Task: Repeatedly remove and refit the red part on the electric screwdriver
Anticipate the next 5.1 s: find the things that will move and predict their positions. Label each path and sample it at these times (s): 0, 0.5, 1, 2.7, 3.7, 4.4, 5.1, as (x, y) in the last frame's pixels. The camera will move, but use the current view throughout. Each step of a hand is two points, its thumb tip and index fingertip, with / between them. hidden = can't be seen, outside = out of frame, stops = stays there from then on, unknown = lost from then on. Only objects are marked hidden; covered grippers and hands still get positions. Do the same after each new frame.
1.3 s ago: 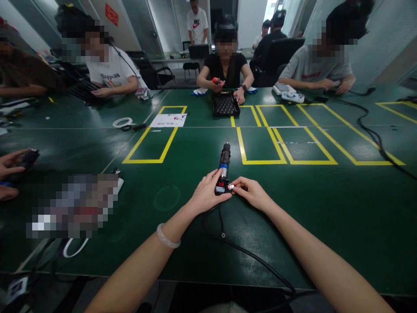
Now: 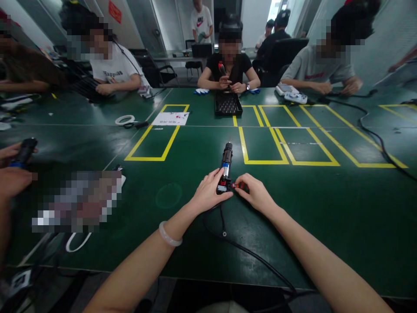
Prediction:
black and blue corded electric screwdriver: (225, 168) (226, 168) (226, 165) (158, 146) (182, 155) (234, 166) (235, 168)
small red screwdriver part: (233, 186) (230, 186) (233, 185) (157, 159) (185, 169) (213, 177) (245, 186)
left hand: (232, 193)/(224, 169) (232, 193)/(225, 168) (236, 190)/(232, 169) (161, 162)/(155, 150) (189, 170)/(182, 165) (238, 187)/(236, 181) (241, 193)/(240, 175)
right hand: (237, 188)/(236, 188) (232, 188)/(230, 189) (238, 185)/(234, 182) (241, 184)/(237, 182) (240, 183)/(236, 184) (239, 187)/(241, 185) (246, 185)/(245, 186)

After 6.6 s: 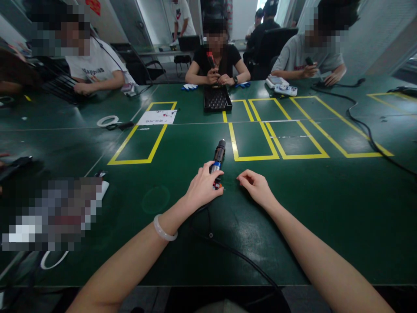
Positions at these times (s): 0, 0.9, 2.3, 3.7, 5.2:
black and blue corded electric screwdriver: (218, 163) (145, 151) (223, 163) (222, 169) (206, 163)
small red screwdriver part: (219, 185) (148, 165) (226, 186) (231, 189) (206, 185)
left hand: (221, 188)/(223, 174) (151, 166)/(143, 161) (228, 189)/(223, 186) (231, 199)/(230, 182) (211, 187)/(211, 176)
right hand: (239, 178)/(239, 182) (237, 180)/(236, 184) (234, 186)/(233, 186) (232, 188)/(232, 190) (235, 184)/(229, 186)

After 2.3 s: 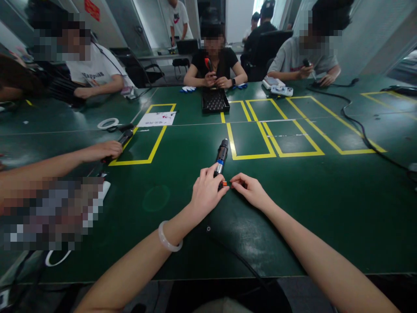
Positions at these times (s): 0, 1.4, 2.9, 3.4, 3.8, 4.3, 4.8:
black and blue corded electric screwdriver: (221, 162) (221, 168) (205, 162) (155, 155) (146, 153) (148, 154) (186, 163)
small red screwdriver part: (225, 183) (229, 187) (206, 184) (154, 172) (145, 170) (149, 168) (191, 181)
left hand: (227, 187)/(222, 185) (229, 197)/(228, 180) (210, 186)/(210, 175) (159, 173)/(159, 164) (150, 170)/(143, 167) (153, 170)/(146, 170) (195, 182)/(190, 179)

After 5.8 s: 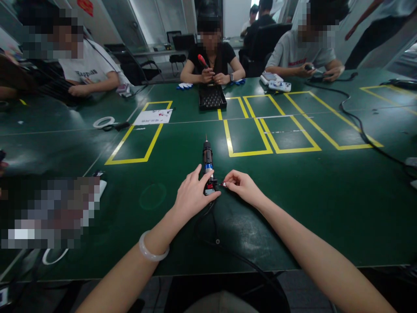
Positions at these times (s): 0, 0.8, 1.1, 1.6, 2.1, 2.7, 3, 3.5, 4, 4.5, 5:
black and blue corded electric screwdriver: (208, 167) (214, 168) (211, 168) (211, 168) (210, 165) (168, 156) (144, 151) (143, 153) (166, 159) (210, 164) (214, 166)
small red screwdriver part: (224, 184) (221, 191) (219, 190) (217, 188) (214, 189) (168, 175) (144, 169) (144, 168) (170, 176) (217, 185) (224, 186)
left hand: (219, 192)/(213, 172) (219, 197)/(218, 173) (215, 196)/(213, 172) (215, 196)/(214, 172) (215, 191)/(217, 175) (174, 176)/(173, 162) (150, 168)/(146, 159) (148, 169)/(141, 169) (174, 177)/(167, 177) (214, 187)/(214, 182) (220, 195)/(217, 181)
right hand: (225, 185)/(225, 184) (222, 190)/(222, 192) (221, 189)/(222, 191) (218, 188)/(221, 189) (219, 188)/(217, 191) (222, 185)/(219, 190) (222, 186)/(219, 190) (221, 186)/(219, 191) (220, 187)/(218, 191) (218, 190)/(218, 185) (225, 187)/(226, 184)

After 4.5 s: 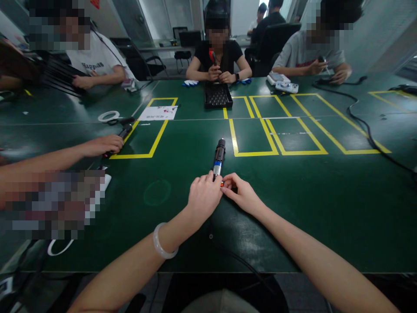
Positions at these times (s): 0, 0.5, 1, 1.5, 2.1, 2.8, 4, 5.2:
black and blue corded electric screwdriver: (218, 163) (223, 165) (223, 164) (224, 164) (207, 159) (149, 145) (149, 148) (171, 153)
small red screwdriver part: (222, 184) (229, 185) (228, 186) (215, 184) (202, 181) (145, 162) (223, 187) (226, 183)
left hand: (219, 186)/(219, 181) (225, 194)/(223, 180) (225, 195)/(226, 174) (228, 194)/(228, 175) (206, 183)/(209, 169) (151, 163)/(142, 155) (223, 193)/(223, 187) (177, 174)/(172, 158)
right hand: (223, 189)/(224, 184) (231, 186)/(232, 183) (228, 185)/(230, 187) (226, 185)/(231, 187) (231, 184)/(229, 184) (229, 186)/(227, 186) (225, 190)/(227, 187) (227, 185)/(227, 183)

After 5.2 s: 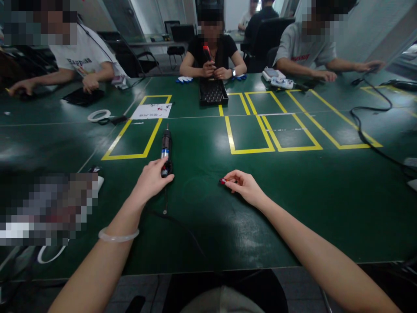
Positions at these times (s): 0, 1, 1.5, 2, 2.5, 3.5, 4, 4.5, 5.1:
black and blue corded electric screwdriver: (166, 153) (216, 163) (217, 164) (218, 163) (199, 157) (139, 146) (139, 145) (137, 149) (137, 149)
small red screwdriver part: (223, 182) (224, 184) (221, 186) (225, 184) (198, 180) (139, 163) (142, 156) (213, 185) (223, 186)
left hand: (173, 174)/(168, 158) (219, 192)/(222, 174) (219, 192)/(222, 174) (226, 188)/(223, 172) (202, 181)/(203, 165) (144, 165)/(135, 163) (149, 158)/(143, 158) (217, 190)/(215, 187) (175, 162)/(172, 153)

